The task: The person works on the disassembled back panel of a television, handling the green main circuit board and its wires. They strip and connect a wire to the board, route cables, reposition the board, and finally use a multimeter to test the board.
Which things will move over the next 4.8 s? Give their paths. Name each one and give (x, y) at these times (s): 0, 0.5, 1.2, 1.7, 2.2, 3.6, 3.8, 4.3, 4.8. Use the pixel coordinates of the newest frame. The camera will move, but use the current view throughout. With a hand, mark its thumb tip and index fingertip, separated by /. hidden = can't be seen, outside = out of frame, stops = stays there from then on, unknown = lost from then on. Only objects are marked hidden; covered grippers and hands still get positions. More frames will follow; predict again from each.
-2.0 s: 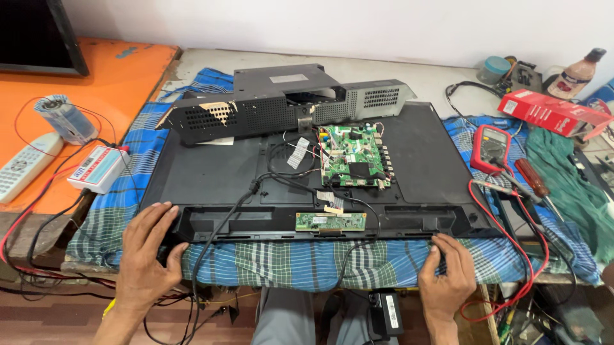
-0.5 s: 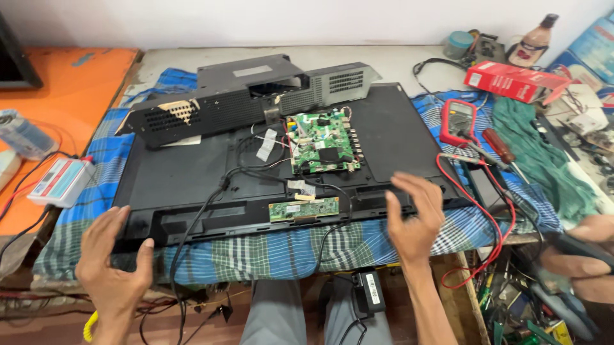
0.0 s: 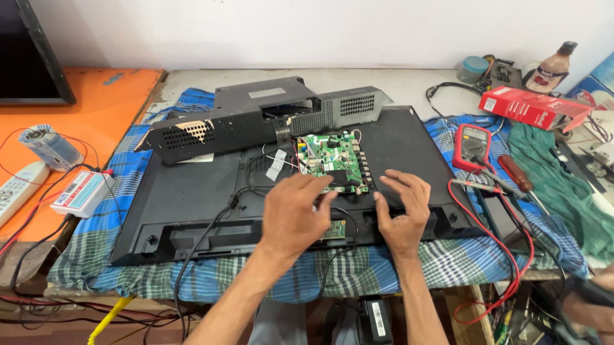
left hand: (332, 194)/(329, 177) (353, 182)/(354, 169) (356, 182)/(356, 176) (355, 182)/(355, 176) (341, 175)/(344, 165) (244, 131)/(266, 120) (223, 160)/(225, 138) (249, 174)/(246, 149) (252, 173)/(249, 148)
right hand: (377, 194)/(382, 179) (372, 188)/(374, 181) (371, 188)/(372, 182) (367, 189)/(369, 184) (369, 192)/(374, 177) (377, 183)/(388, 169) (377, 182)/(387, 170) (387, 182)/(398, 171) (390, 183)/(400, 170)

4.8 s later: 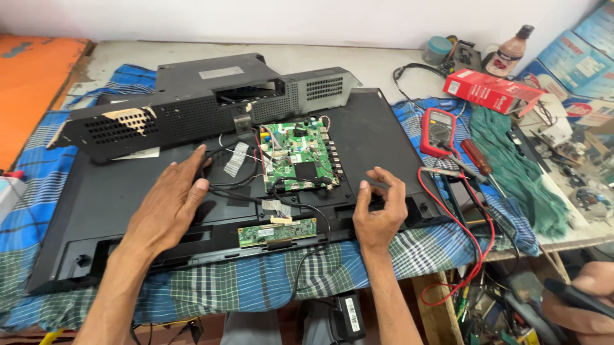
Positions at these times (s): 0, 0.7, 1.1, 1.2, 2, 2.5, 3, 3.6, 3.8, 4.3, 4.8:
red digital multimeter: (437, 132) (437, 132) (437, 132) (437, 132) (437, 132) (437, 132) (437, 132) (437, 132) (437, 132) (437, 125) (446, 92)
left hand: (203, 180)/(198, 146) (192, 181)/(187, 146) (142, 167)/(150, 134) (64, 180)/(130, 149) (228, 253)/(210, 274) (233, 252)/(215, 272) (234, 252)/(218, 272) (234, 251)/(218, 271) (235, 250)/(223, 265) (229, 249)/(213, 268) (292, 202)/(285, 209)
right hand: (365, 182)/(377, 168) (360, 184)/(371, 170) (358, 186)/(371, 172) (360, 189)/(372, 175) (351, 186)/(353, 178) (340, 186)/(344, 176) (336, 185)/(338, 179) (341, 187)/(343, 175) (385, 176)/(391, 160) (417, 138)/(455, 121) (435, 110)/(468, 85)

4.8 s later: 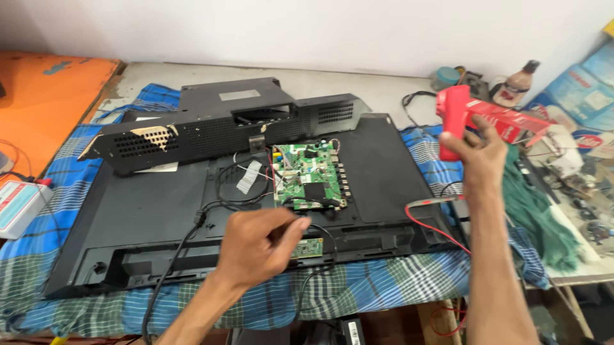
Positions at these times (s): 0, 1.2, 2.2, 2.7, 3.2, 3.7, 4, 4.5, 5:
red digital multimeter: (453, 123) (407, 143) (393, 144) (392, 146) (384, 141) (385, 140) (385, 125) (366, 128) (356, 125)
left hand: (304, 223)/(297, 229) (411, 134)/(388, 112) (387, 118)/(384, 119) (387, 119)/(385, 124) (379, 116)/(380, 119) (383, 117)/(379, 116) (381, 102)/(377, 103) (365, 111)/(364, 110) (333, 89)/(325, 84)
right hand: (442, 140)/(473, 117) (404, 157)/(414, 160) (410, 168)/(431, 147) (408, 172)/(396, 152) (417, 153)/(426, 132) (399, 164)/(390, 146) (401, 149)/(392, 128) (359, 155)/(393, 112) (355, 149)/(370, 108)

